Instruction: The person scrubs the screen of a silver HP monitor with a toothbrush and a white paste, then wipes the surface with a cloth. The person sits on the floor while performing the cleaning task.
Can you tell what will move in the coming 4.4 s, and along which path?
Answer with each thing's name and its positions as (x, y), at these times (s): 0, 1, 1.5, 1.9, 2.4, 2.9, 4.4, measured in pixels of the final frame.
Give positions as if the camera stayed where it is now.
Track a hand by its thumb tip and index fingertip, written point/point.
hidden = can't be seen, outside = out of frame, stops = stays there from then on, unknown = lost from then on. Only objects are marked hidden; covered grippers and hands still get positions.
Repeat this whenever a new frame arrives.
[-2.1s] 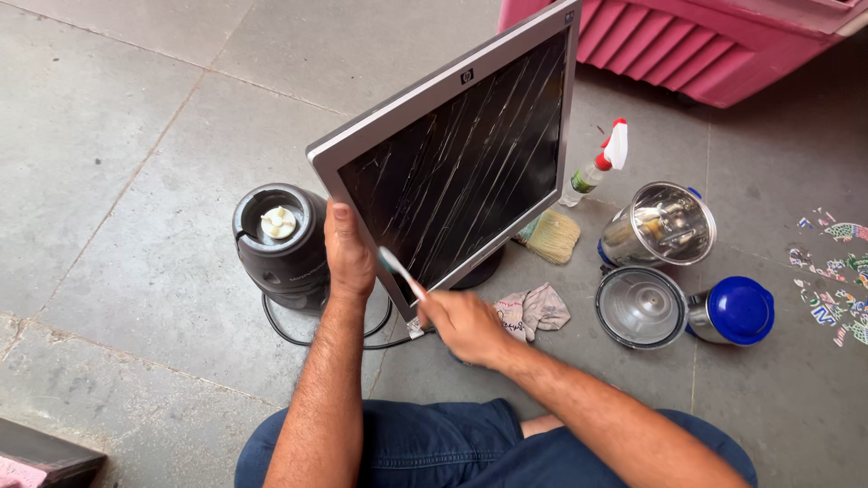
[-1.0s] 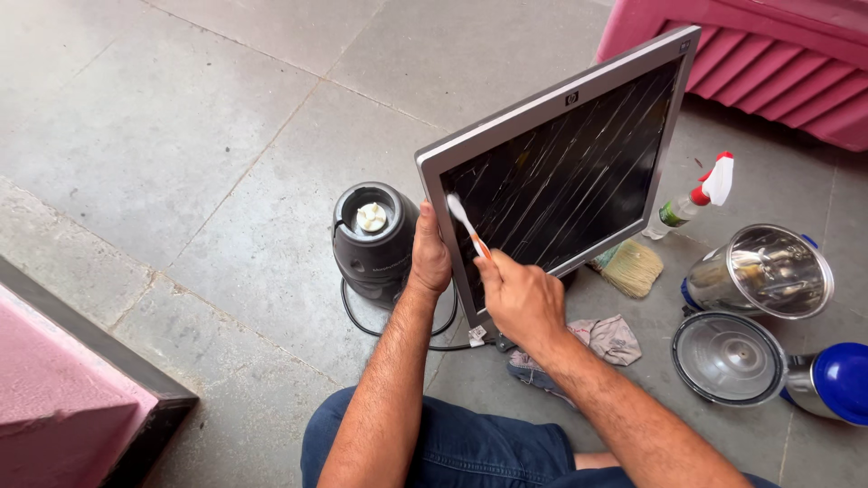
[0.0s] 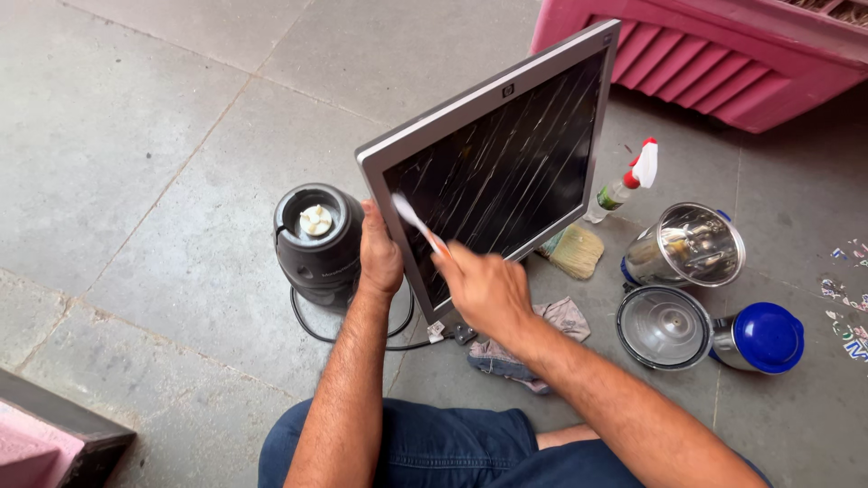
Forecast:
silver HP monitor: (498, 171) (485, 179) (484, 181) (482, 183) (475, 176) (483, 172) (484, 179)
white and orange toothbrush: (433, 237) (459, 156) (448, 165) (465, 164) (572, 107) (586, 108) (594, 195)
left hand: (365, 201)/(408, 205) (424, 211)/(394, 170) (424, 210)/(400, 175) (427, 214)/(401, 173) (422, 213)/(395, 174) (425, 217)/(400, 176) (426, 233)/(408, 188)
right hand: (441, 260)/(451, 272) (477, 157)/(478, 159) (471, 167)/(476, 163) (481, 170)/(484, 167) (567, 129)/(558, 141) (583, 124)/(568, 139) (588, 206)/(593, 205)

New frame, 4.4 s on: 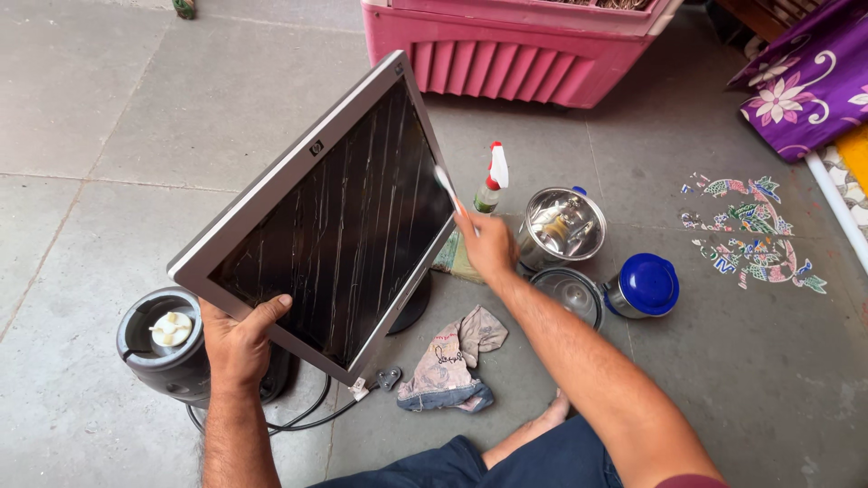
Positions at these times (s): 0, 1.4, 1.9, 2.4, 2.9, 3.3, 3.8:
white and orange toothbrush: (458, 205) (447, 242) (411, 317) (393, 357) (425, 270) (429, 260) (420, 300)
right hand: (455, 217)/(462, 213) (432, 254)/(429, 265) (400, 325)/(405, 351) (388, 359)/(389, 371) (413, 273)/(411, 296) (415, 262)/(418, 280) (414, 293)/(417, 321)

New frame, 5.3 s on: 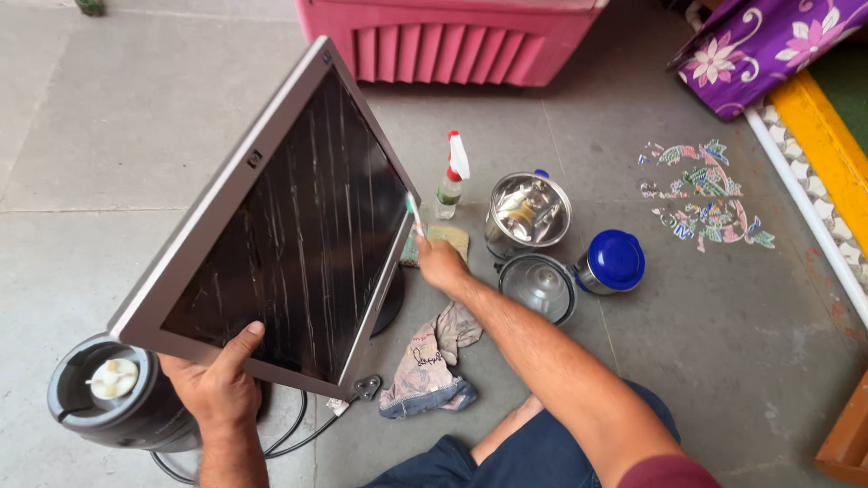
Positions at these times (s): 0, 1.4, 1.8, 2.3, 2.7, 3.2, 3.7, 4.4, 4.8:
silver HP monitor: (287, 233) (288, 249) (295, 252) (287, 246) (294, 241) (306, 240) (311, 240) (306, 234) (302, 241)
white and orange toothbrush: (419, 229) (331, 255) (401, 211) (356, 239) (342, 183) (276, 261) (279, 286) (308, 365) (258, 327)
left hand: (260, 326)/(197, 293) (223, 321)/(184, 263) (230, 320)/(189, 267) (219, 314)/(188, 265) (129, 331)/(176, 256) (130, 302)/(182, 257) (127, 310)/(185, 258) (129, 304)/(196, 261) (120, 311)/(184, 261)
right hand: (417, 234)/(420, 256) (356, 276)/(343, 252) (402, 232)/(401, 206) (365, 248)/(356, 245) (354, 215)/(350, 178) (304, 282)/(276, 244) (296, 297)/(278, 307) (337, 367)/(291, 350) (295, 335)/(258, 313)

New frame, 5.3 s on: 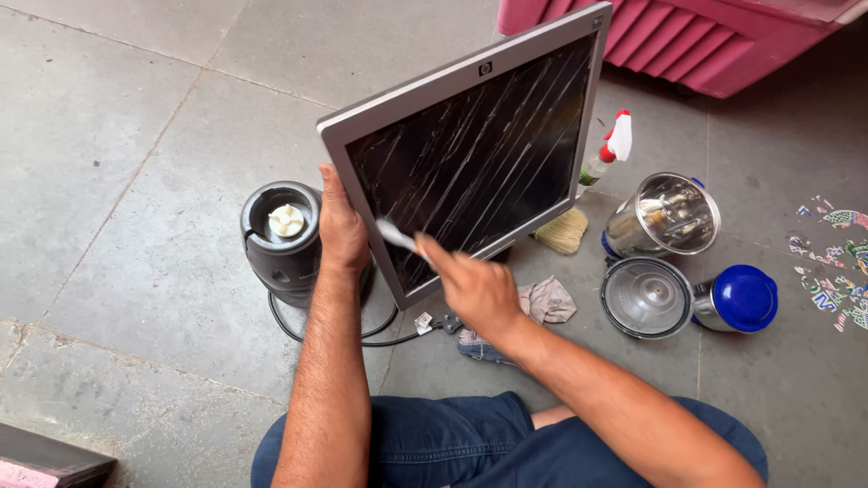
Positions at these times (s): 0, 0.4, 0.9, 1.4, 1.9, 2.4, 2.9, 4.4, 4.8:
white and orange toothbrush: (418, 248) (412, 238) (425, 278) (427, 277) (448, 269) (423, 109) (466, 82) (418, 249) (411, 235)
left hand: (321, 168)/(363, 147) (324, 170)/(367, 150) (326, 171)/(368, 153) (326, 171)/(370, 153) (319, 167)/(319, 123) (333, 155)/(322, 119) (333, 158)/(312, 115) (323, 165)/(368, 148) (320, 162)/(363, 144)
right hand: (433, 267)/(419, 237) (436, 263)/(419, 229) (440, 292)/(422, 257) (444, 291)/(428, 257) (467, 295)/(454, 253) (480, 146)/(467, 114) (482, 153)/(461, 122) (436, 262)/(436, 267) (429, 245)/(431, 253)

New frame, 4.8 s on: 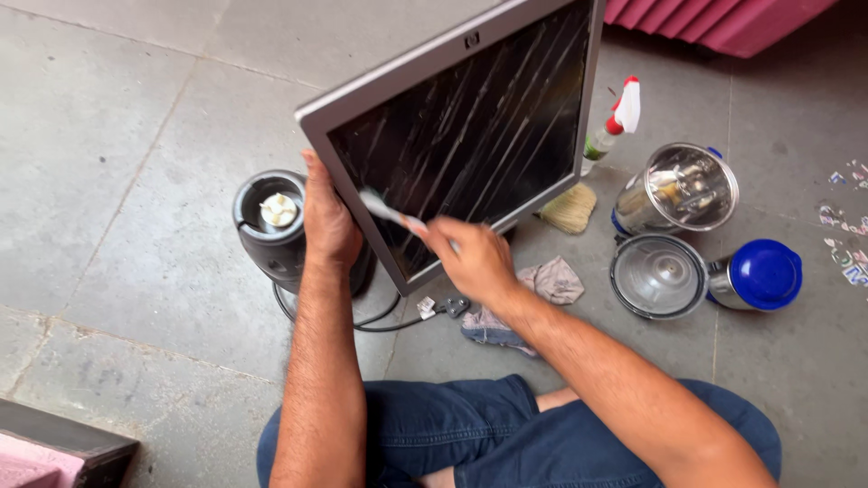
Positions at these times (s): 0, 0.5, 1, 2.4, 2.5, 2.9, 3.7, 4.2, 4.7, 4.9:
silver HP monitor: (460, 136) (459, 139) (459, 141) (454, 150) (448, 149) (464, 138) (452, 150) (450, 156) stops
white and orange toothbrush: (410, 224) (419, 261) (429, 265) (563, 296) (568, 286) stops
wide paintbrush: (559, 207) (559, 207) (559, 207) (559, 207) (559, 207) (585, 204) (538, 243) (603, 277) (449, 235) (443, 255)
left hand: (304, 156)/(352, 133) (303, 160)/(345, 132) (304, 158)/(344, 129) (332, 164)/(327, 128) (330, 165)/(330, 127) (329, 147)/(340, 120) (321, 142)/(323, 109) (319, 155)/(324, 116) (258, 188)/(324, 114) (255, 192)/(334, 117)
right hand: (426, 235)/(429, 243) (429, 268)/(428, 274) (440, 273)/(439, 278) (573, 283)/(585, 264) (556, 244)/(567, 221) (524, 207)/(515, 174) (554, 260)/(552, 244) (603, 276)/(603, 265) (441, 236)/(465, 229) (442, 262)/(460, 255)

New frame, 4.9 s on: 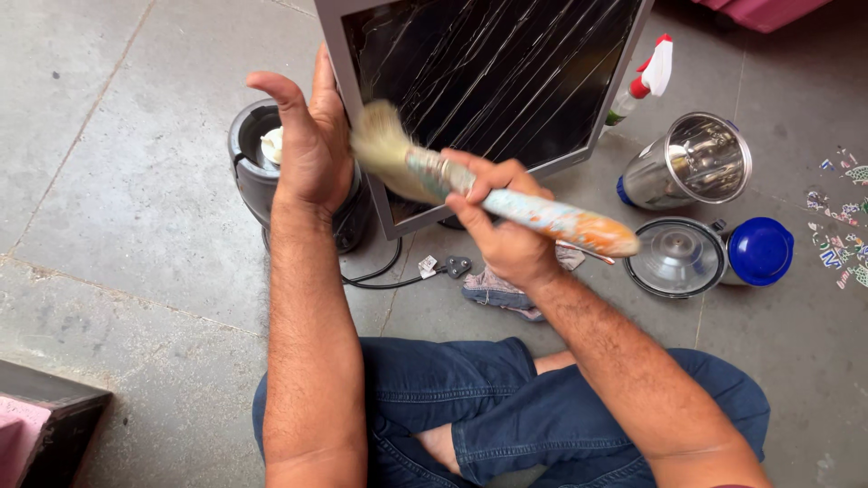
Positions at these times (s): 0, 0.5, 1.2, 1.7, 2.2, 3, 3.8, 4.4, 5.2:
wide paintbrush: (468, 183) (480, 227) (449, 235) (465, 228) (462, 224) (453, 243) (689, 87) (592, 199) (548, 217)
left hand: (250, 94)/(340, 26) (251, 90)/(328, 29) (268, 87)/(335, 29) (282, 85)/(332, 41) (284, 86)/(336, 35) (324, 78)/(337, 39) (342, 81)/(350, 63) (349, 84)/(317, 50) (345, 86)/(320, 49)
right hand: (453, 202)/(475, 195) (467, 243)/(477, 235) (451, 241)/(452, 235) (463, 243)/(451, 225) (450, 236)/(460, 229) (457, 272)/(453, 251) (675, 90)/(700, 86) (598, 209)/(595, 189) (573, 272)/(584, 250)

